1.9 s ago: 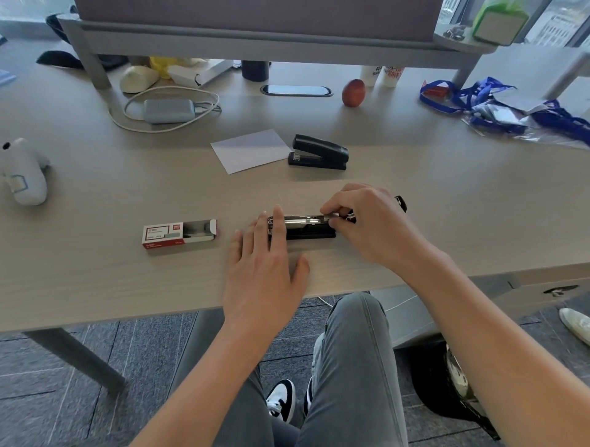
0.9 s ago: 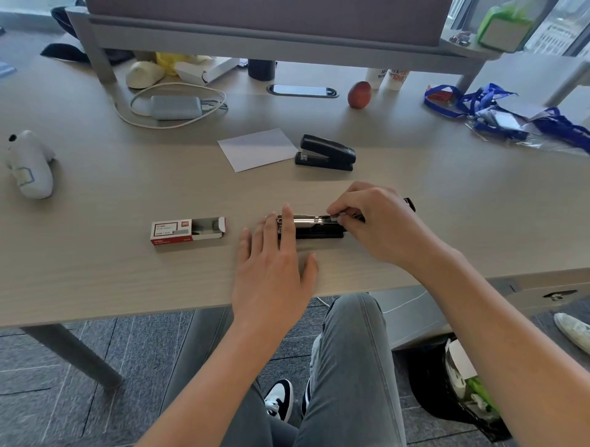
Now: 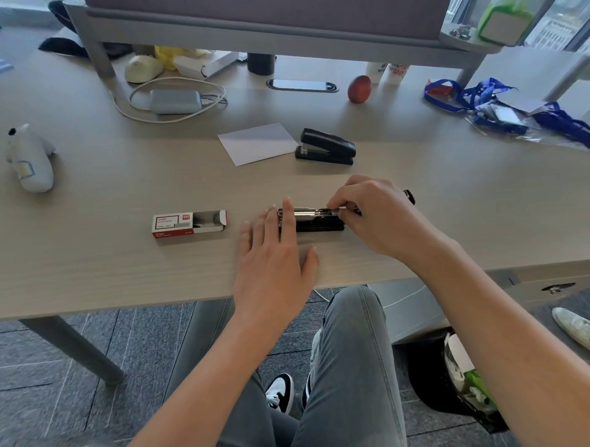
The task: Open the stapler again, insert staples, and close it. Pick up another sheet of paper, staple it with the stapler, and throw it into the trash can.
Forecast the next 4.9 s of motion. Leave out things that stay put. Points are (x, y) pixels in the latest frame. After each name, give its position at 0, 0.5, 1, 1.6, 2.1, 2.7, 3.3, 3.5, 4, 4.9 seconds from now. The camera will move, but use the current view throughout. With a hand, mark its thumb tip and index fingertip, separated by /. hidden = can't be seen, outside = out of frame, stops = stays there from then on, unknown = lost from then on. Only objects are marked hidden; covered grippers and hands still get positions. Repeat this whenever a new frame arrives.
black stapler: (323, 220) (317, 221) (322, 221) (310, 222) (332, 219) (321, 211) (317, 206) (307, 190) (303, 166) (304, 166)
white paper sheet: (258, 144) (258, 144) (258, 144) (258, 144) (258, 144) (258, 144) (258, 144) (258, 144) (265, 135) (267, 131)
strip of staples: (325, 212) (312, 213) (300, 215) (287, 214) (305, 213) hidden hidden hidden hidden hidden
left hand: (312, 246)/(282, 198) (313, 245)/(276, 199) (308, 253)/(270, 215) (309, 252)/(269, 217) (310, 253)/(286, 206) (309, 252)/(274, 192) (312, 243)/(284, 184) (301, 206)/(274, 155) (267, 159)/(257, 147) (242, 143)/(243, 150)
right hand: (344, 211)/(328, 207) (334, 214)/(317, 205) (342, 222)/(330, 212) (322, 219)/(294, 209) (373, 219)/(379, 222) (321, 215)/(324, 191) (323, 212)/(320, 190) (318, 195)/(317, 177) (314, 172)/(317, 155) (314, 173)/(317, 156)

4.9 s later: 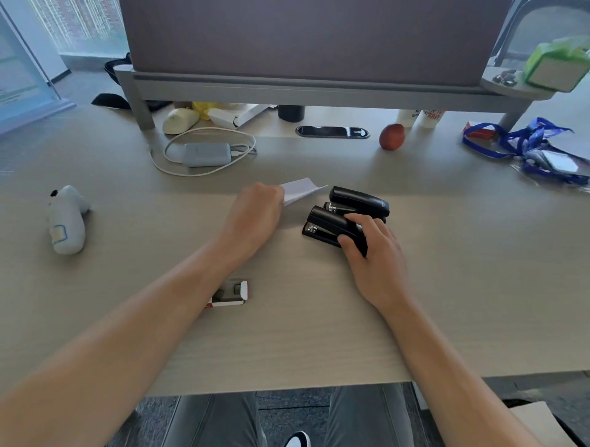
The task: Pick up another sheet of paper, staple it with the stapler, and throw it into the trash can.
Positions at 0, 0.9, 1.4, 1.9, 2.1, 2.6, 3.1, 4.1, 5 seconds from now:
black stapler: (333, 229) (339, 229) (375, 255) (405, 303) (406, 309) (404, 315) (394, 308) (389, 305) (387, 275)
white paper sheet: (295, 191) (261, 176) (318, 228) (360, 253) (368, 259) (364, 268) (353, 266) (348, 251) (372, 280)
left hand: (269, 202)/(269, 209) (252, 190)/(248, 204) (294, 229)/(297, 217) (330, 247)/(339, 241) (337, 250)/(349, 250) (338, 252)/(349, 253) (333, 247)/(326, 242) (326, 273)/(332, 269) (338, 287)/(340, 283)
right hand: (344, 238)/(347, 218) (338, 246)/(354, 234) (382, 251)/(372, 269) (411, 300)/(391, 296) (416, 286)/(387, 297) (403, 289)/(377, 309) (394, 284)/(372, 302) (391, 279)/(375, 306) (418, 315)/(417, 293)

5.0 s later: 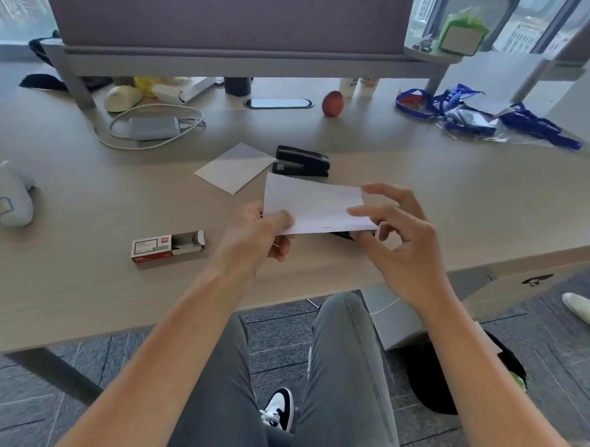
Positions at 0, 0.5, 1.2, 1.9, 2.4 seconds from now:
white paper sheet: (317, 206) (434, 273) outside outside (539, 389)
left hand: (290, 218)/(293, 215) (391, 234)/(401, 247) (588, 357)/outside (574, 398)/(582, 377) (492, 413)/(474, 390)
right hand: (357, 232)/(354, 212) (487, 264)/(473, 272) outside outside (522, 407)/(526, 410)

